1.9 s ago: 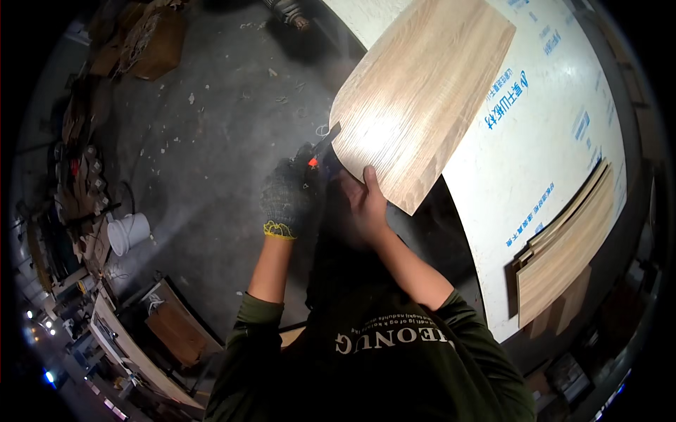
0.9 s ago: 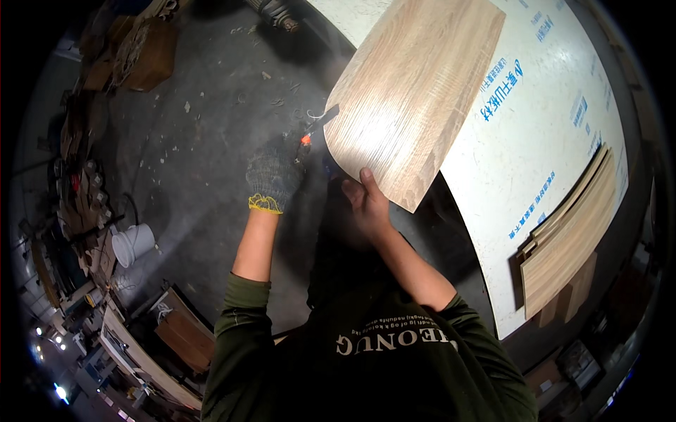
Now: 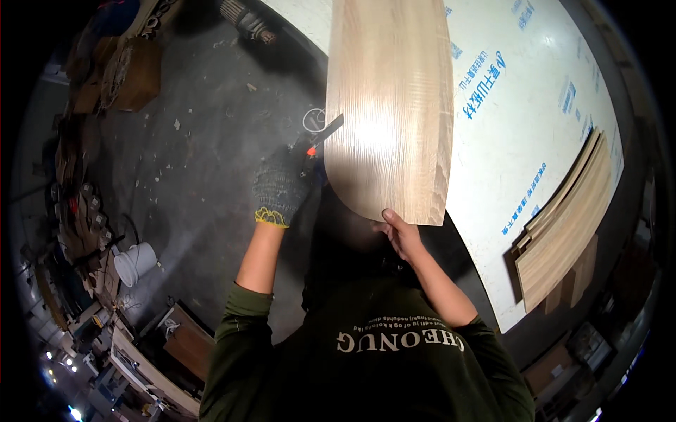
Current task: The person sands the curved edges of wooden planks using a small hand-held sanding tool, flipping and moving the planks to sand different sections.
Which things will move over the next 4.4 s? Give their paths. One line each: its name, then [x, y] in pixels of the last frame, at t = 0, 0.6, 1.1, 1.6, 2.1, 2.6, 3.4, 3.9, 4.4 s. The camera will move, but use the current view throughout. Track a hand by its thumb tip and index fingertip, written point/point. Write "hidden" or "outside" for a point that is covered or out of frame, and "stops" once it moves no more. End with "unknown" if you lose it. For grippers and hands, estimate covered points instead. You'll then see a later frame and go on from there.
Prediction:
orange and black utility knife: [313, 151] [312, 118] [315, 73] [333, 139] [332, 130] [321, 89] [286, 99] [283, 94] [271, 73]
wooden plank with rounded corner: [389, 95] [386, 93] [390, 92] [404, 113] [397, 112] [397, 110] [370, 113] [370, 117] hidden
left hand: [311, 156]/[305, 138] [309, 122]/[301, 108] [315, 83]/[307, 73] [332, 146]/[322, 131] [331, 136]/[321, 126] [322, 93]/[312, 82] [287, 103]/[278, 90] [285, 98]/[274, 88] [271, 77]/[261, 67]
right hand: [384, 210]/[378, 199] [384, 212]/[375, 204] [386, 215]/[379, 209] [456, 174]/[469, 157] [434, 103]/[466, 96] [432, 106]/[466, 98] [409, 119]/[443, 100] [410, 118]/[441, 100] unknown

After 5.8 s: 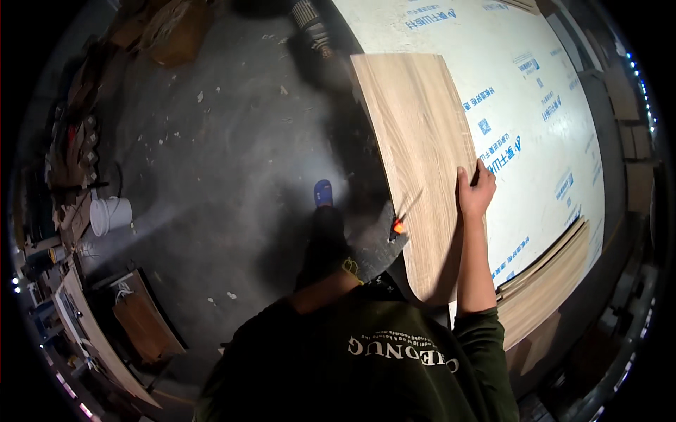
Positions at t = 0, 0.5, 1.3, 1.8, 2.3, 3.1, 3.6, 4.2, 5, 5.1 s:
orange and black utility knife: [398, 226] [368, 151] [339, 83] hidden hidden [294, 115] hidden hidden [321, 245] [321, 239]
left hand: [399, 234]/[385, 202] [362, 152]/[356, 153] [343, 80]/[346, 64] [345, 92]/[354, 72] [361, 165]/[368, 153] [328, 83]/[333, 71] [351, 121]/[355, 111] [377, 172]/[383, 159] [361, 244]/[368, 234] [360, 175]/[365, 160]
right hand: [454, 170]/[477, 160] [461, 187]/[481, 173] [463, 190]/[482, 176] [462, 189]/[481, 174] [462, 191]/[482, 176] [458, 188]/[479, 173] [457, 185]/[479, 173] [464, 239]/[486, 225] [448, 230]/[480, 219] [446, 227]/[478, 216]

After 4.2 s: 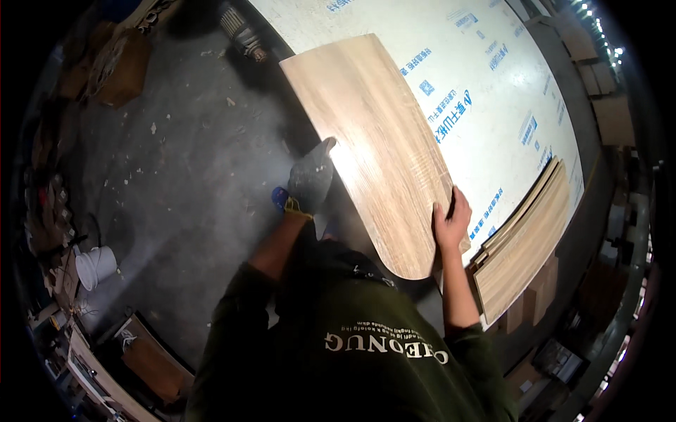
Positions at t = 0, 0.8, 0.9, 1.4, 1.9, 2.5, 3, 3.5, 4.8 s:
orange and black utility knife: hidden [291, 243] [290, 236] [283, 209] [276, 177] [270, 205] hidden hidden [279, 249]
wooden plank with rounded corner: [375, 150] [385, 142] [384, 142] [384, 147] [403, 137] [407, 134] [393, 121] [374, 110] [364, 96]
left hand: [328, 158]/[332, 143] [331, 233]/[335, 222] [314, 165]/[316, 149] [341, 258]/[344, 246] [341, 151]/[353, 137] [325, 186]/[336, 170] [315, 212]/[310, 194] [284, 120]/[290, 103] [313, 216]/[311, 198]
right hand: [435, 206]/[455, 187] [416, 200]/[447, 183] [413, 198]/[444, 180] [422, 204]/[448, 185] [404, 222]/[430, 203] [395, 218]/[415, 193] [374, 204]/[397, 179] [377, 197]/[387, 139] [354, 174]/[368, 127]

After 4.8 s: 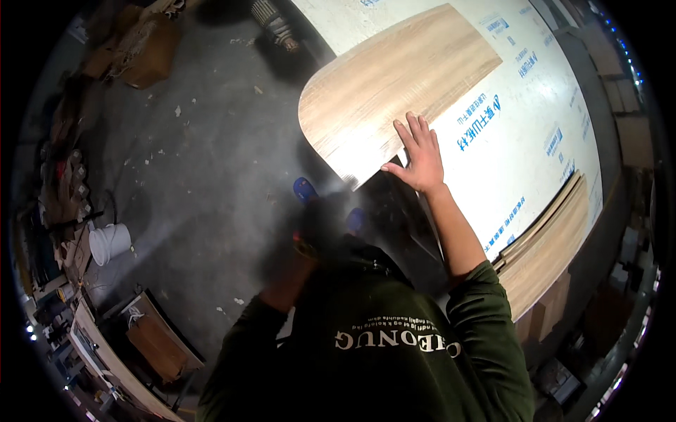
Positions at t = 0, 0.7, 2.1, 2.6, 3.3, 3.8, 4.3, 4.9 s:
orange and black utility knife: [298, 237] [266, 220] [285, 254] [245, 222] [257, 176] [325, 144] [312, 92] [245, 151]
wooden plank with rounded corner: [396, 91] [389, 86] [402, 74] [423, 112] [410, 133] [420, 166] [446, 145] [476, 103]
left hand: [335, 207]/[335, 189] [305, 169]/[304, 158] [276, 230]/[289, 224] [247, 211]/[258, 198] [270, 152]/[282, 139] [349, 152]/[387, 129] [328, 68]/[333, 70] [256, 128]/[250, 134]
right hand: [381, 169]/[398, 122] [377, 166]/[392, 118] [298, 133]/[312, 84] [352, 203]/[361, 158] [367, 205]/[360, 161] [388, 262]/[405, 224] [456, 285]/[470, 247] [498, 112]/[513, 139]

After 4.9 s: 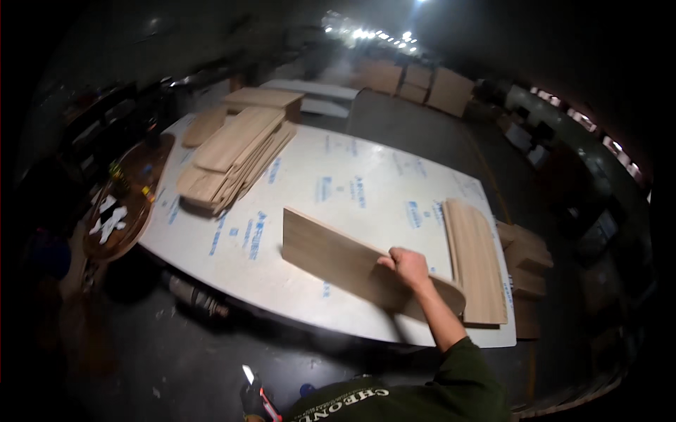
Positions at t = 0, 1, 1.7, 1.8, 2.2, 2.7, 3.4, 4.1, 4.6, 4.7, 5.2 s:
orange and black utility knife: [263, 397] [257, 368] [250, 367] [253, 371] [251, 392] [378, 359] [441, 343] [391, 330] [239, 284] [248, 283] [251, 290]
wooden plank with rounded corner: [364, 268] [362, 270] [370, 319] [378, 320] [380, 318] [448, 268] [482, 270] [476, 254] stops
left hand: [256, 378]/[257, 384] [247, 346]/[248, 341] [241, 337]/[240, 334] [245, 340]/[242, 337] [248, 357]/[244, 350] [402, 334]/[399, 334] [460, 329]/[451, 307] [410, 306]/[406, 305] [227, 265]/[230, 267] [236, 263]/[239, 264] [243, 272]/[247, 279]
right hand: [378, 261]/[397, 261] [310, 264]/[321, 260] [431, 339]/[440, 321] [439, 339]/[452, 325] [453, 315]/[444, 309] [416, 322]/[410, 319] [487, 327]/[495, 326] [489, 297]/[498, 296] [263, 204]/[256, 207] [247, 173]/[243, 177] [230, 155]/[232, 161]

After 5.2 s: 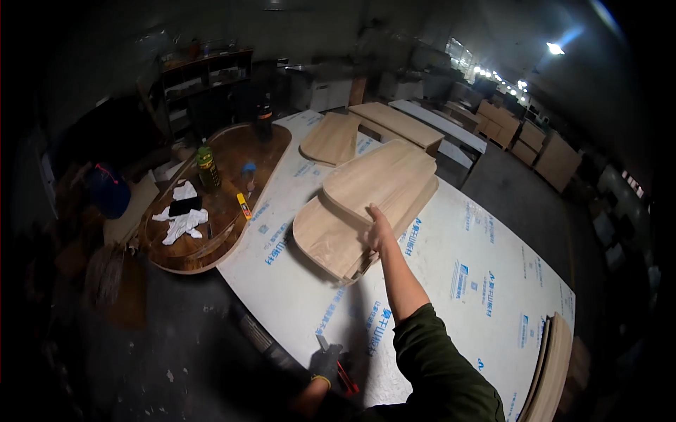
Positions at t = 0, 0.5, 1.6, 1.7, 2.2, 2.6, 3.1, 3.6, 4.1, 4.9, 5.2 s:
orange and black utility knife: [340, 369] [341, 366] outside outside outside outside outside outside outside stops
wooden plank with rounded corner: [380, 181] [431, 225] [470, 410] [473, 412] [468, 411] [450, 413] [449, 414] [444, 413] [470, 416] [464, 408] [464, 408]
left hand: [339, 349]/[338, 354] [338, 343]/[339, 343] outside outside outside outside outside outside outside outside outside
right hand: [367, 208]/[364, 212] [437, 293]/[435, 279] outside outside outside [455, 408]/[462, 392] [454, 409]/[460, 390] [448, 406]/[455, 390] outside outside outside

